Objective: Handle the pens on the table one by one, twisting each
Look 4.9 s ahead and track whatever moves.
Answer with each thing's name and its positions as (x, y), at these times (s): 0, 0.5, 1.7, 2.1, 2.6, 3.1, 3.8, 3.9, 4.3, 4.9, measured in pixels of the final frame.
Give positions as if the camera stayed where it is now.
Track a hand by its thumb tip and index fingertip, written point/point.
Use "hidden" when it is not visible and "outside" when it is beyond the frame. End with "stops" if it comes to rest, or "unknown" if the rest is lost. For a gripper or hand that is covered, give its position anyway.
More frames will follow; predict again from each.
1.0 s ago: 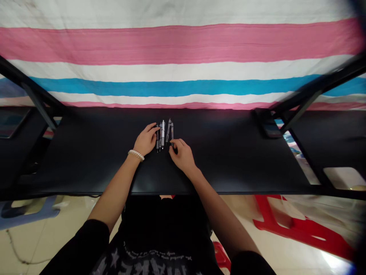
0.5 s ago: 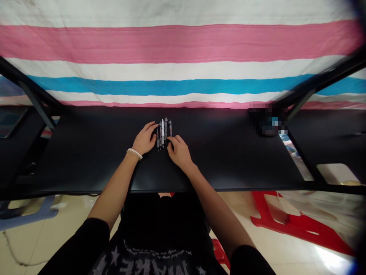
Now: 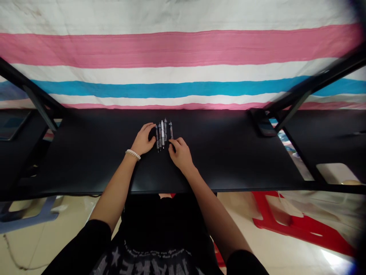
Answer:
gray translucent click pen: (171, 132) (173, 133) (156, 129) (156, 128) (156, 131) (154, 130) (151, 132) (139, 135) (115, 136) (111, 126)
left hand: (153, 137)/(157, 125) (152, 129)/(151, 124) (143, 122)/(147, 123) (144, 121)/(147, 123) (145, 122)/(148, 124) (143, 121)/(146, 123) (138, 118)/(143, 121) (125, 116)/(135, 122) (101, 120)/(108, 121) (119, 129)/(104, 117)
right hand: (170, 145)/(167, 140) (177, 140)/(177, 137) (164, 133)/(162, 131) (164, 132)/(162, 129) (162, 134)/(162, 133) (162, 136)/(161, 131) (162, 138)/(161, 143) (166, 136)/(163, 139) (166, 136)/(166, 134) (168, 138)/(164, 138)

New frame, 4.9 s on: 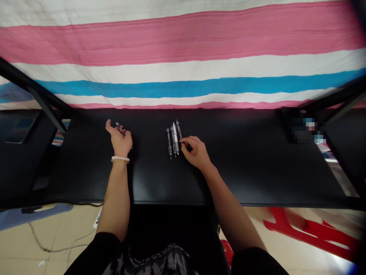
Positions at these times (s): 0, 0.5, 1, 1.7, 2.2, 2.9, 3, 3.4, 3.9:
gray translucent click pen: (121, 129) (126, 131) (128, 134) stops
left hand: (129, 132)/(113, 119) (133, 132)/(124, 122) (165, 127)/(164, 125) (165, 128)/(165, 129) (166, 127)/(166, 127) (157, 123)/(157, 125) (163, 125)/(163, 126) stops
right hand: (183, 144)/(178, 144) (188, 143)/(186, 142) (184, 145)/(181, 139) (185, 139)/(186, 132) (187, 140)/(188, 136) (186, 140)/(185, 137) (184, 140)/(184, 138) (182, 142)/(180, 140) (184, 141)/(181, 143)

